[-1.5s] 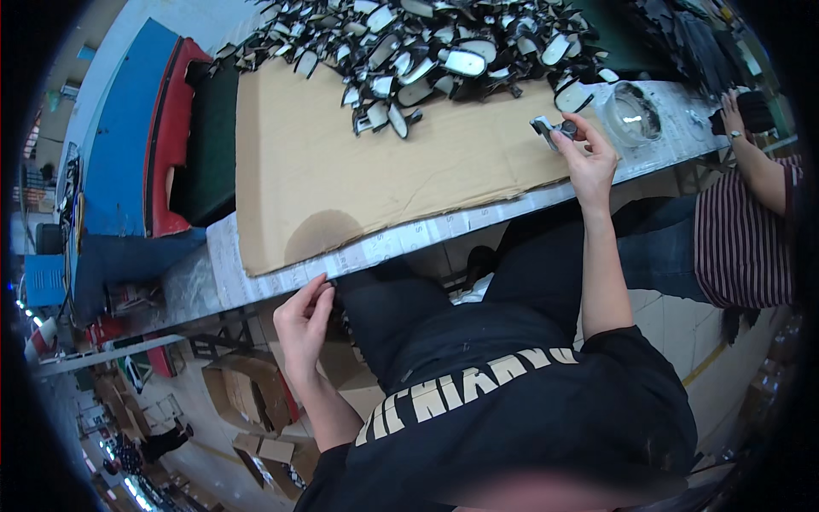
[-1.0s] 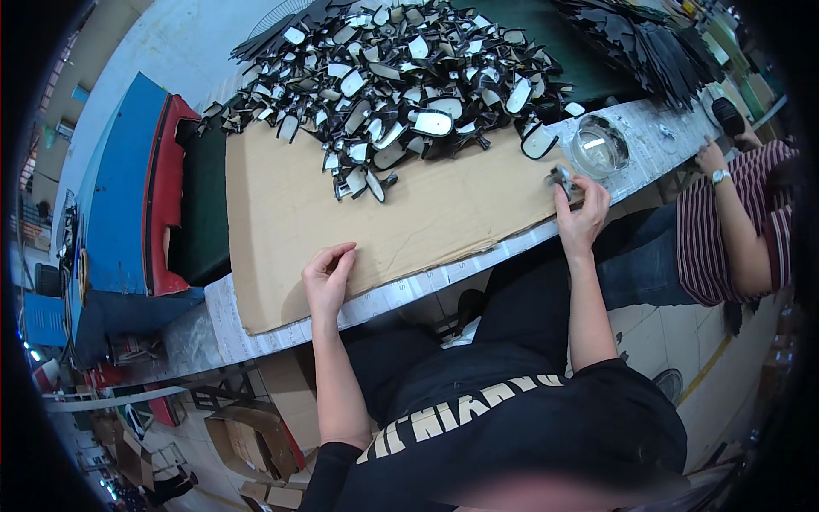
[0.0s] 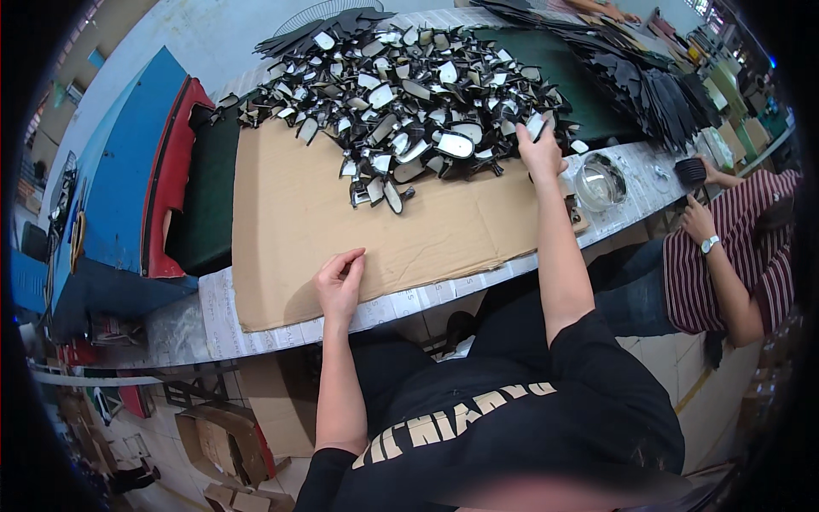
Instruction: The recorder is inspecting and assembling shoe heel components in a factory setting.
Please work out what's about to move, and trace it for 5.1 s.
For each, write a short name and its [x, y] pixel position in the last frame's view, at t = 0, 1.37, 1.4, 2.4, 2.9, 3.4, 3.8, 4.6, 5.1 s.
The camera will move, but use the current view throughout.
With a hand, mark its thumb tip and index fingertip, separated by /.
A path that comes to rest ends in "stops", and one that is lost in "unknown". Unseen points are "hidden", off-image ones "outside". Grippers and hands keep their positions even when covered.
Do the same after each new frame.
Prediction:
clear plastic scrap: hidden [502, 203] [503, 202] [517, 197] [523, 267] [585, 299] hidden hidden hidden
pile of black and white shoe heels: [409, 100] [400, 116] [400, 116] [400, 116] [400, 116] [400, 116] [400, 116] [414, 97] [421, 99]
right hand: [517, 129]/[540, 122] [503, 203]/[512, 187] [503, 205]/[510, 190] [517, 192]/[504, 183] [525, 261]/[520, 255] [604, 261]/[611, 257] [522, 145]/[514, 121] [403, 91]/[418, 67] [403, 91]/[421, 72]

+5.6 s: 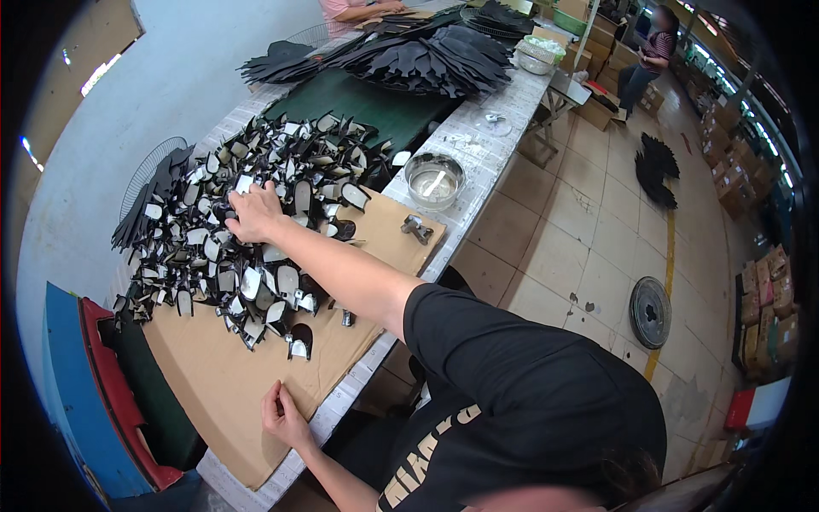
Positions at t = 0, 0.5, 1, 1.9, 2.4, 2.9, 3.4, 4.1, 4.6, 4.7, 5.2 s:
pile of black and white shoe heels: [250, 218] [250, 216] [250, 222] [247, 227] [243, 238] [242, 234] [236, 255] [236, 254] [232, 255] [227, 259] [216, 264]
left hand: [280, 389]/[278, 383] [280, 389]/[278, 383] [282, 386]/[280, 380] [296, 385]/[284, 380] [383, 342]/[324, 325] [354, 326]/[317, 310] [355, 317]/[327, 305] [345, 320]/[326, 306] [353, 320]/[327, 303] [351, 321]/[322, 302] [351, 332]/[309, 316]
right hand: [229, 225]/[237, 204] [229, 228]/[239, 200] [228, 238]/[228, 207] [224, 279]/[228, 265] [223, 276]/[225, 262] [219, 327]/[219, 318] [211, 290]/[201, 270] [334, 312]/[331, 277] [342, 303]/[337, 272] stops

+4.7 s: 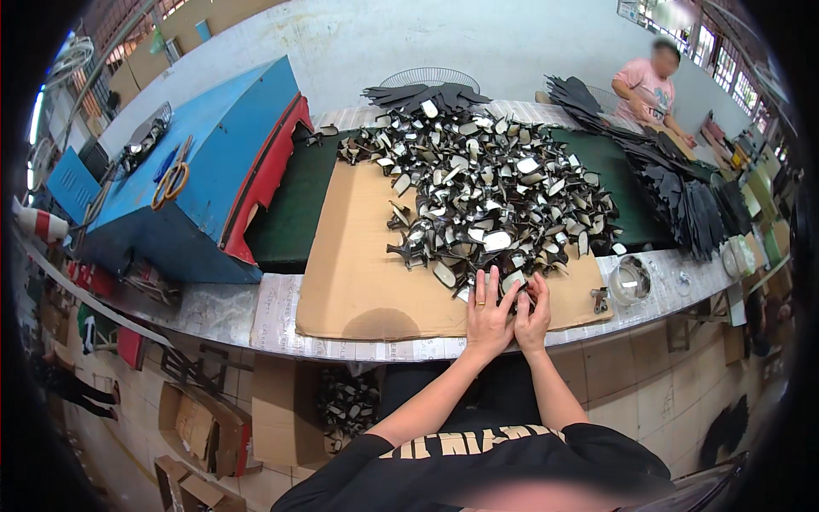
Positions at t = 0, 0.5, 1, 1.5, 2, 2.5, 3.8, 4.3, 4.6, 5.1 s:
small glossy black shoe heel: [599, 300] [599, 300] [599, 300] [599, 300] [599, 300] [599, 300] [648, 280] [639, 269] stops
pile of black and white shoe heels: [489, 195] [477, 189] [481, 185] [489, 187] [502, 188] [503, 191] [513, 190] stops
left hand: [515, 311]/[517, 282] [510, 316]/[504, 280] [508, 321]/[503, 285] [506, 315]/[499, 282] stops
right hand: [523, 296]/[537, 275] [524, 294]/[536, 278] [521, 298]/[534, 281] [516, 299]/[530, 277] [521, 294]/[522, 284] [539, 287]/[544, 272] [641, 291]/[652, 282] [638, 273]/[645, 265] stops

